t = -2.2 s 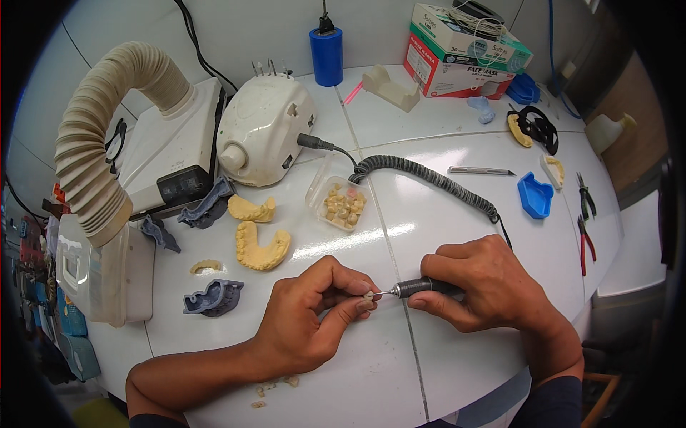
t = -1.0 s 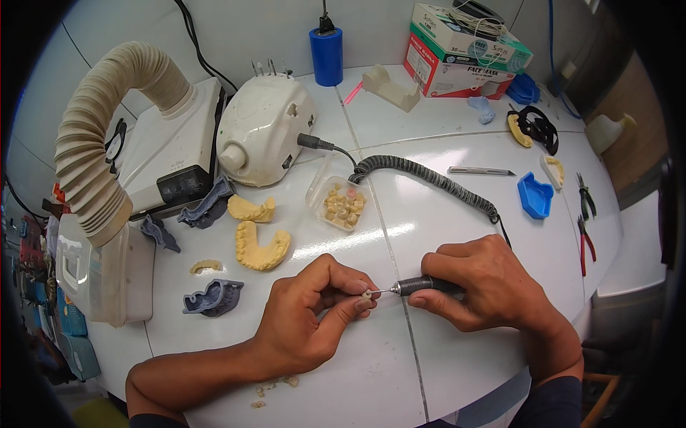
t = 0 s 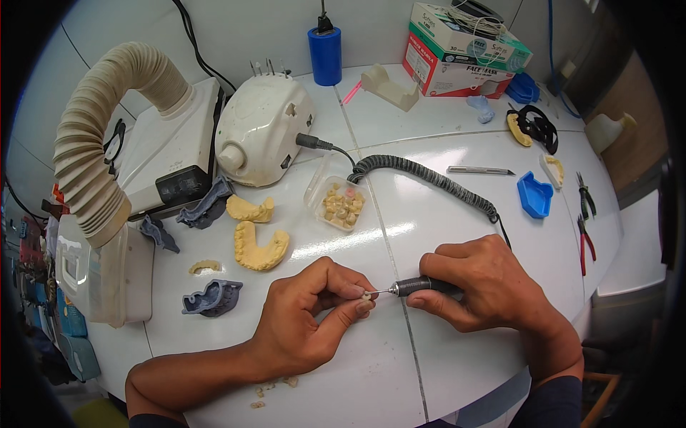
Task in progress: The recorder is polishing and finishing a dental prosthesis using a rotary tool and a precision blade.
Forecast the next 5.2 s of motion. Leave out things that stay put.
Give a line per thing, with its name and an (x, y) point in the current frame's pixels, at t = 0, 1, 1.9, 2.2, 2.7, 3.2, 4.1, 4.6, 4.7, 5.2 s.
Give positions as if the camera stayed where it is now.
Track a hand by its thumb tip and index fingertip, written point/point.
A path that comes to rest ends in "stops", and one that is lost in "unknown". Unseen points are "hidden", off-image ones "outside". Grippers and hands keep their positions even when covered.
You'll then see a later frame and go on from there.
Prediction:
dark rotary handpiece: (430, 284) hidden (430, 281) (427, 269) (428, 254) (418, 254) (430, 247) (429, 250) (429, 253) (423, 268)
small ivory dental crown: (367, 296) (367, 293) (363, 289) (358, 275) (326, 223) hidden hidden hidden hidden hidden
ivory dental crown piece: (292, 382) (292, 382) (292, 382) (292, 382) (292, 382) (292, 382) (288, 371) (309, 339) (318, 308) (354, 259)
left hand: (361, 304)/(350, 296) (362, 306)/(351, 298) (358, 299)/(348, 283) (357, 286)/(354, 268) (320, 235)/(320, 220) (315, 189)/(346, 166) (279, 374)/(284, 359) (299, 340)/(294, 332) (311, 313)/(298, 307) (352, 267)/(347, 243)

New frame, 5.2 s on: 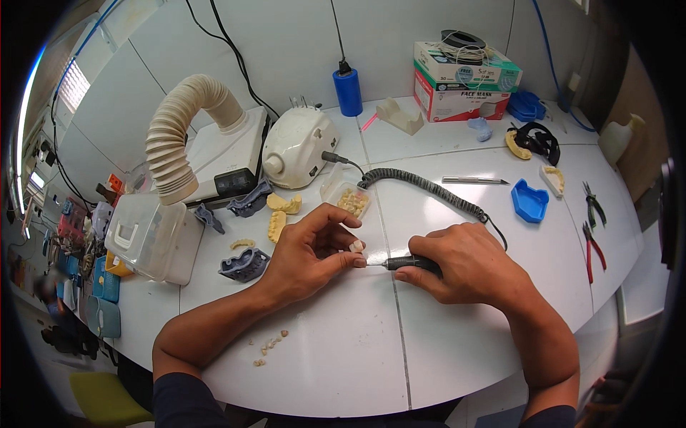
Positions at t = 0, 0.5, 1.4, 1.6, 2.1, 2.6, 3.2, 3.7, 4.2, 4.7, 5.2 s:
ivory dental crown piece: (357, 246) (359, 256) (358, 262) stops
left hand: (358, 256)/(355, 236) (360, 271)/(360, 251) (363, 277)/(357, 258) (363, 276)/(359, 261) (364, 279)/(361, 260) (364, 279)/(361, 261) (362, 280)/(359, 261) (361, 277)/(359, 262) stops

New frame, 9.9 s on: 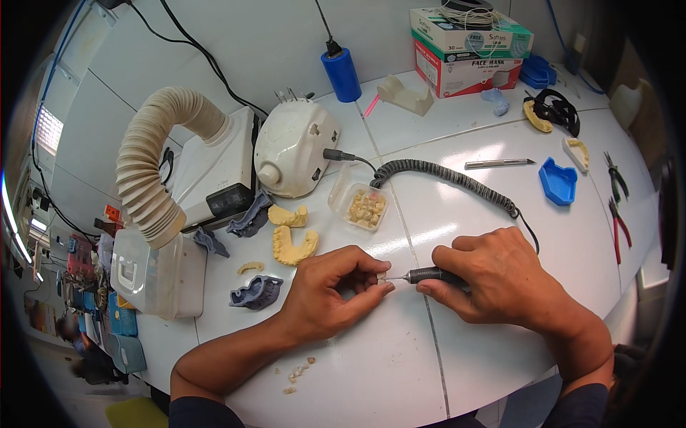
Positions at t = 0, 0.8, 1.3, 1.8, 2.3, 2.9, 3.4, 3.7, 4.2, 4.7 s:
dark rotary handpiece: (439, 274) (441, 274) (451, 245) (459, 216) (468, 205) stops
ivory dental crown piece: (382, 277) (381, 277) (376, 270) (380, 264) (393, 275) (398, 277) (392, 280) (391, 279) (394, 285) (395, 287)
silver precision knife: (499, 163) (499, 163) (499, 163) (499, 163) (490, 166) (525, 94) (477, 247) (462, 250) (457, 268) (463, 273)
left hand: (383, 291)/(382, 272) (382, 291)/(381, 272) (379, 284)/(373, 264) (381, 276)/(381, 255) (390, 286)/(399, 268) (394, 288)/(399, 268) (387, 290)/(389, 272) (386, 292)/(387, 274) (386, 294)/(385, 277) (392, 303)/(385, 277)

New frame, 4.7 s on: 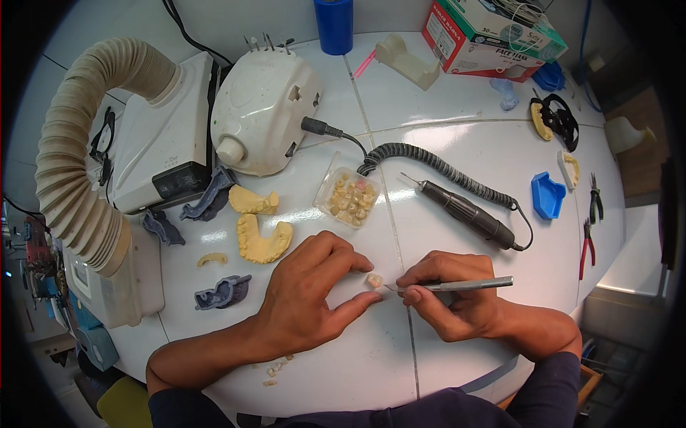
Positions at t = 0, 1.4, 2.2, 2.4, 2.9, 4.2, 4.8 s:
ivory dental crown piece: (374, 280) (376, 276) (377, 275) (375, 274) (378, 277) (387, 269) (388, 271)
silver precision knife: (452, 286) (453, 284) (451, 287) (452, 289) (448, 295) (448, 311) (447, 313)
left hand: (370, 296)/(364, 271) (359, 281)/(364, 268) (367, 290)/(366, 265) (364, 289)/(367, 267) (360, 286)/(369, 265) (367, 275)/(374, 264) (369, 278)/(375, 267)

